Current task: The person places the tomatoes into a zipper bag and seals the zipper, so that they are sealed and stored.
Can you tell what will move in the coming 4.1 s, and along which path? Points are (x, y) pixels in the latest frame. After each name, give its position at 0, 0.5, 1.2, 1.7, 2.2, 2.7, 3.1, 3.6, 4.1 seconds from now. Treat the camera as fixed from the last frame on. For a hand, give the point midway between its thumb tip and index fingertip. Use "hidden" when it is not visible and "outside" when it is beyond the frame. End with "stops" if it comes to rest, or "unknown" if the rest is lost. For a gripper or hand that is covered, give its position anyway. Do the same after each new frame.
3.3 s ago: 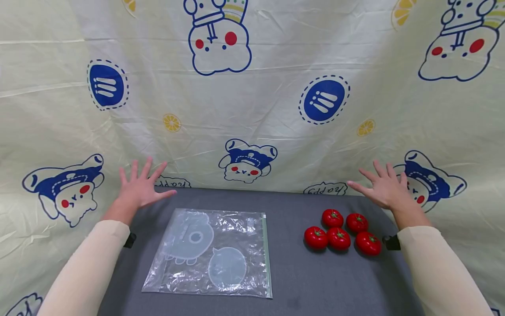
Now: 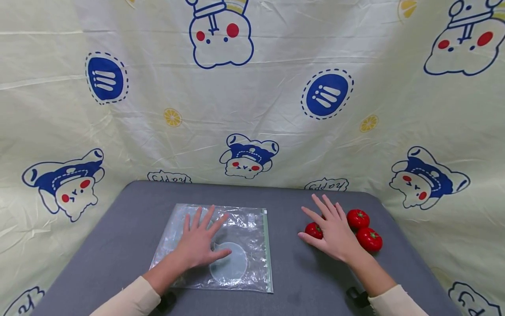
left hand: (239, 230) (247, 236) (252, 242) (254, 245) (252, 246) (251, 246) stops
right hand: (309, 221) (296, 226) (284, 230) (275, 235) (276, 234) (277, 234) (274, 238) stops

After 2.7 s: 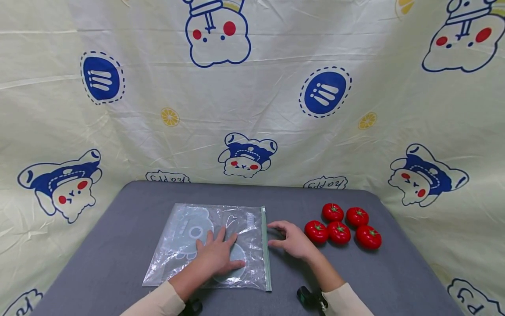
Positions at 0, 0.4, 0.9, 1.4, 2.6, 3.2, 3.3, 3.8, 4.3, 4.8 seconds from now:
left hand: (250, 245) (249, 245) (248, 246) (247, 248) (255, 249) (260, 247) (264, 245) (265, 242) (260, 251) (262, 245)

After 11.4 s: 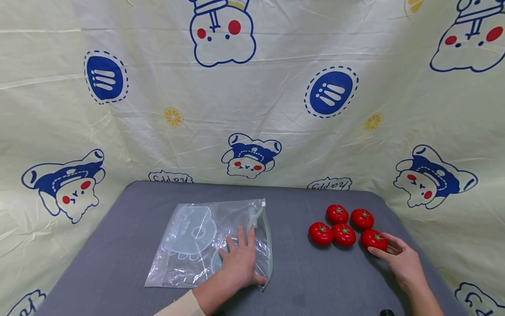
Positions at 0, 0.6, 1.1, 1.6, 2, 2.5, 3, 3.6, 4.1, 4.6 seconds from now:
red tomato: (374, 241) (375, 245) (371, 247) (364, 251) (358, 252) (350, 253) (344, 253) (332, 253) (324, 252) (316, 251)
right hand: (382, 237) (381, 239) (375, 241) (369, 245) (363, 247) (356, 247) (349, 246) (338, 246) (330, 244) (322, 244)

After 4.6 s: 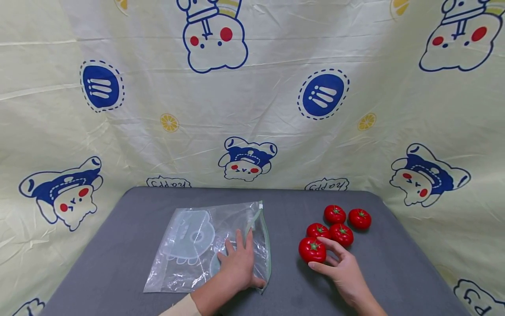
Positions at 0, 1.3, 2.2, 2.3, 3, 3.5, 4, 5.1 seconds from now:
red tomato: (312, 251) (297, 247) (286, 241) (284, 240) (276, 237) (268, 235) (265, 234) (261, 231)
right hand: (320, 244) (306, 242) (294, 237) (293, 236) (285, 233) (278, 232) (274, 230) (270, 228)

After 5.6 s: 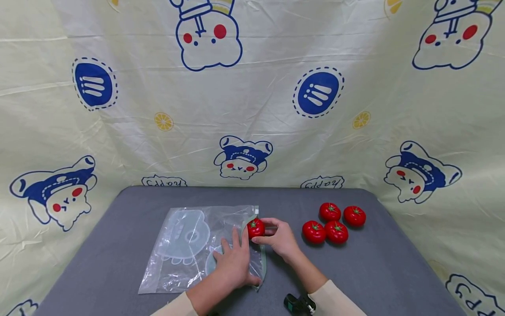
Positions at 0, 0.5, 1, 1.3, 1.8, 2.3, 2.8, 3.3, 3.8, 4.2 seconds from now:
red tomato: (254, 229) (250, 228) (248, 226) (246, 225) (243, 224) stops
right hand: (265, 227) (265, 227) (263, 227) (262, 227) (261, 226) (266, 228) (275, 231) (287, 232) (303, 234) (319, 232)

